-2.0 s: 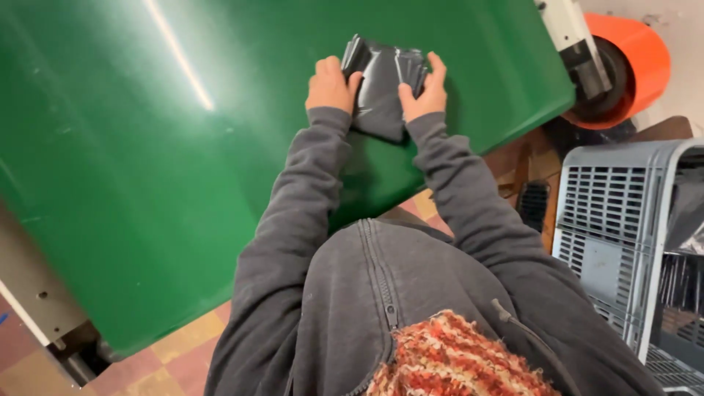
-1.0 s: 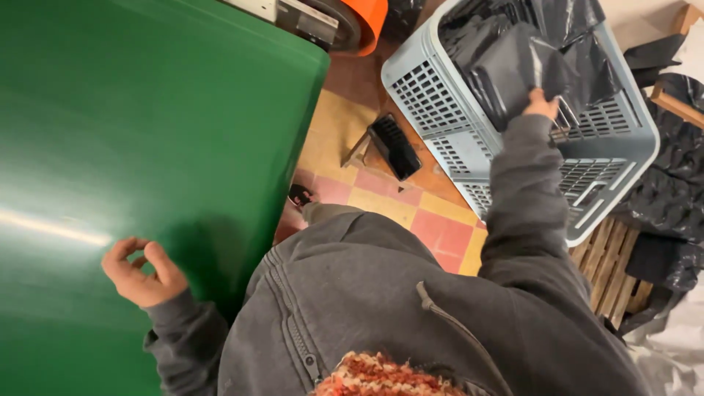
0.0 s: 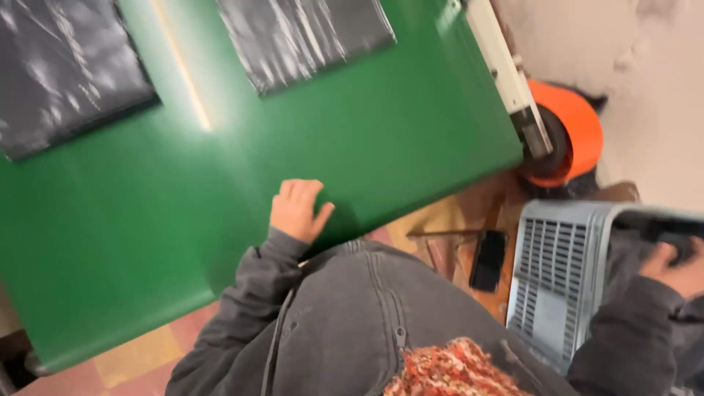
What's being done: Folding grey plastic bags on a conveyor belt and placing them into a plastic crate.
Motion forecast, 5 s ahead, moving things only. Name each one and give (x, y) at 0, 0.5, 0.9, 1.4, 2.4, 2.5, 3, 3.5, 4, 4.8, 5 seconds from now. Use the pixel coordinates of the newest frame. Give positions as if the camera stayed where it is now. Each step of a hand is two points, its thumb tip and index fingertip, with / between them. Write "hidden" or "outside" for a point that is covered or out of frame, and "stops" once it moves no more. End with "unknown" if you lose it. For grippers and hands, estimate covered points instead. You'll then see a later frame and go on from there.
grey plastic bag: (306, 27) (308, 83) (322, 92) (301, 86) (296, 85) (299, 88) (315, 114) (339, 113) (337, 103) stops
grey plastic bag: (60, 66) (60, 66) (60, 66) (60, 66) (60, 66) (60, 66) (60, 66) (60, 66) (39, 147) (45, 147) (87, 123)
left hand: (329, 205)/(318, 183) (332, 222)/(317, 179) (327, 213)/(315, 187) (229, 100)/(225, 99) (190, 76)/(247, 69) (184, 84)/(242, 77) (295, 170)/(293, 166) (302, 110)/(290, 108) (183, 216)/(137, 189) (75, 244)/(71, 233) (31, 133)/(27, 135)
right hand: (651, 247)/(670, 237) (402, 137)/(441, 111) (422, 111)/(432, 95) (432, 41)/(394, 71) (358, 77)/(349, 68) (366, 99)/(356, 90) (312, 172)/(296, 152) (366, 133)/(363, 126) (200, 182)/(188, 156) (250, 177)/(246, 162) (223, 78)/(223, 63)

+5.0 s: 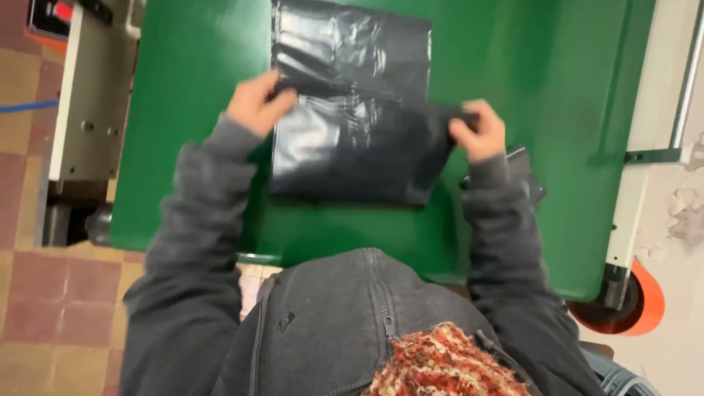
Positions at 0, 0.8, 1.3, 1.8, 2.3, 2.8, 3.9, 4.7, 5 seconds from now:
grey plastic bag: (521, 178) (521, 178) (521, 178) (521, 178) (521, 178) (522, 196) outside outside outside
grey plastic bag: (354, 116) (340, 95) (335, 134) (351, 175) (363, 160) (509, 181) outside outside outside
left hand: (294, 97)/(283, 94) (303, 45)/(328, 59) (280, 155)/(265, 119) (336, 182)/(334, 193) (363, 150)/(347, 140) (521, 159)/(507, 150) (592, 316)/(609, 304) (539, 308)/(553, 301) (529, 302)/(542, 294)
right hand: (452, 125)/(459, 113) (397, 44)/(401, 33) (388, 169)/(384, 160) (352, 223)/(341, 210) (388, 181)/(387, 180) (558, 193)/(597, 186) outside outside outside

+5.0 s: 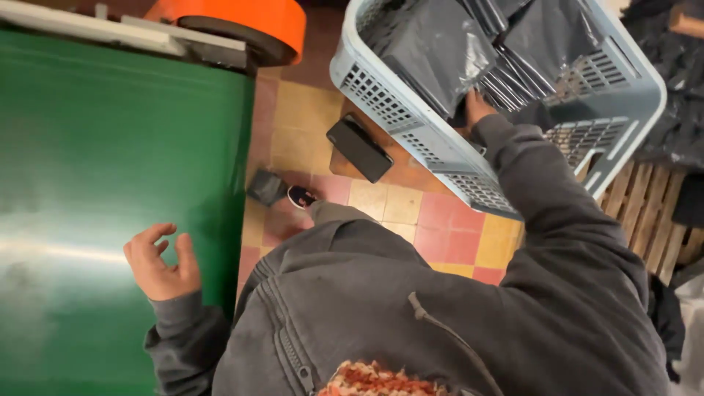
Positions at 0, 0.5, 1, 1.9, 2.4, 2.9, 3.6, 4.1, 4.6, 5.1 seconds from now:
grey plastic bag: hidden outside outside outside outside outside outside (35, 176) (100, 118) (108, 97)
left hand: (184, 235)/(170, 225) (152, 245)/(133, 241) (181, 246)/(125, 232) (151, 281)/(126, 275) outside outside outside (99, 224)/(107, 216) (50, 131)/(44, 144) (63, 316)/(5, 329)
right hand: (455, 127)/(470, 86) (550, 52)/(545, 61) (148, 74)/(139, 29) (179, 73)/(146, 35) outside outside (85, 132)/(58, 136) (147, 210)/(108, 216) (135, 110)/(125, 106) (100, 281)/(38, 278)

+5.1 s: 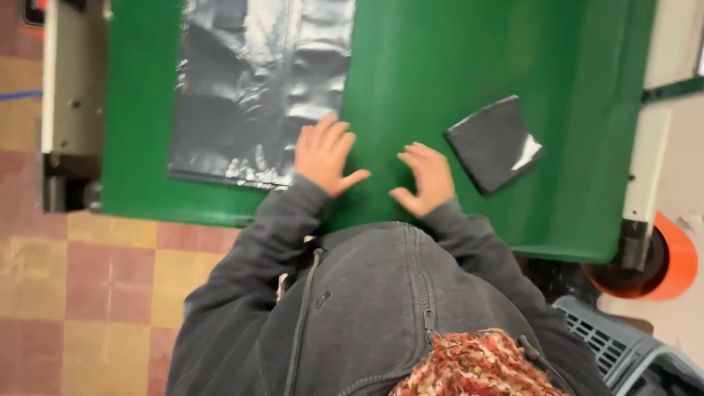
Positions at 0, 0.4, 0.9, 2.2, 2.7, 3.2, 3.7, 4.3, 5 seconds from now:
grey plastic bag: (494, 143) (494, 143) (494, 143) (494, 143) (494, 143) (494, 143) (494, 143) (473, 145) outside
grey plastic bag: (264, 77) (271, 69) (339, 101) (336, 107) (342, 116) (371, 126) (462, 146) (446, 134) outside
left hand: (368, 173)/(353, 135) (292, 185)/(283, 153) (239, 183)/(239, 172) (235, 40)/(261, 40) (290, 162)/(287, 160) (353, 105)/(335, 106) (472, 127)/(459, 114) (483, 130)/(476, 116) (572, 309)/(601, 295)
right hand: (400, 191)/(409, 155) (301, 180)/(293, 145) (379, 190)/(378, 187) (382, 122)/(377, 113) (341, 172)/(331, 140) (391, 147)/(386, 140) (506, 154)/(537, 146) (519, 166)/(544, 154) outside

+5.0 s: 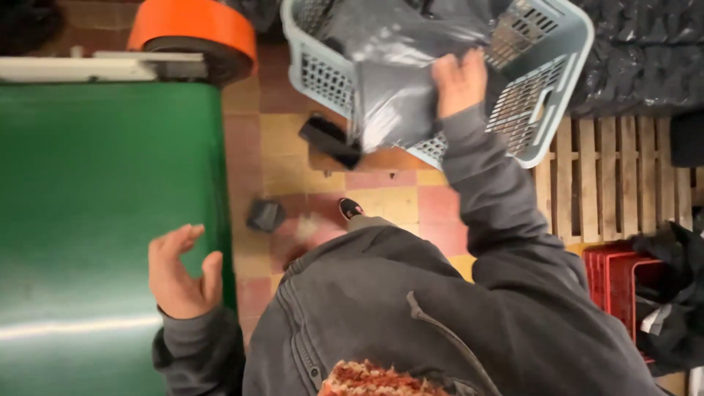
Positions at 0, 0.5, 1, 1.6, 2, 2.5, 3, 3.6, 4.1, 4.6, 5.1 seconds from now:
grey plastic bag: (403, 103) (430, 9) hidden hidden hidden hidden hidden hidden hidden hidden hidden
grey plastic bag: (400, 103) (429, 10) hidden hidden hidden hidden hidden hidden hidden hidden hidden
grey plastic bag: hidden hidden hidden outside outside outside (6, 255) (16, 164) outside (37, 217) (46, 199)
left hand: (221, 249)/(192, 230) (254, 265)/(243, 256) (220, 344)/(210, 348) (169, 379)/(156, 381) (157, 347)/(138, 343) (171, 264)/(124, 261) (151, 351)/(131, 348) outside outside outside (110, 234)/(107, 232)
right hand: (438, 68)/(442, 62) outside outside (135, 162)/(118, 129) (122, 110)/(122, 73) (160, 120)/(170, 89) (153, 164)/(138, 170) outside outside (70, 159)/(51, 169) (125, 218)/(88, 234)

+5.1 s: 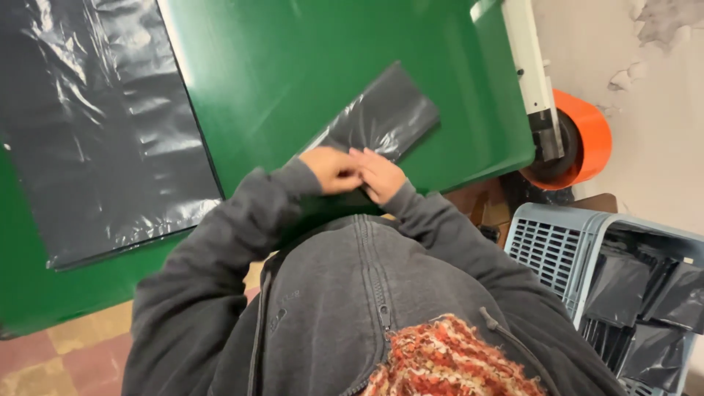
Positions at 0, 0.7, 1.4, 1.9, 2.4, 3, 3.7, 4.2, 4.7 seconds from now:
grey plastic bag: (368, 126) (363, 113) (389, 119) (389, 119) (389, 119) (389, 119) (389, 119) (389, 119) (396, 129)
grey plastic bag: (101, 121) (101, 121) (121, 94) (197, 78) (210, 65) (177, 92) (219, 137) (251, 116) (393, 125)
left hand: (357, 180)/(352, 174) (280, 145)/(252, 115) (180, 199)/(164, 189) (51, 96)/(52, 86) outside outside/(60, 58) (166, 160)/(176, 157) (208, 101)/(181, 91) (374, 103)/(359, 94)
right hand: (362, 180)/(349, 162) (397, 133)/(407, 126) (192, 183)/(176, 177) (281, 70)/(279, 59) outside (206, 92)/(190, 86) (212, 195)/(192, 190) (262, 133)/(263, 134) (418, 127)/(439, 123)

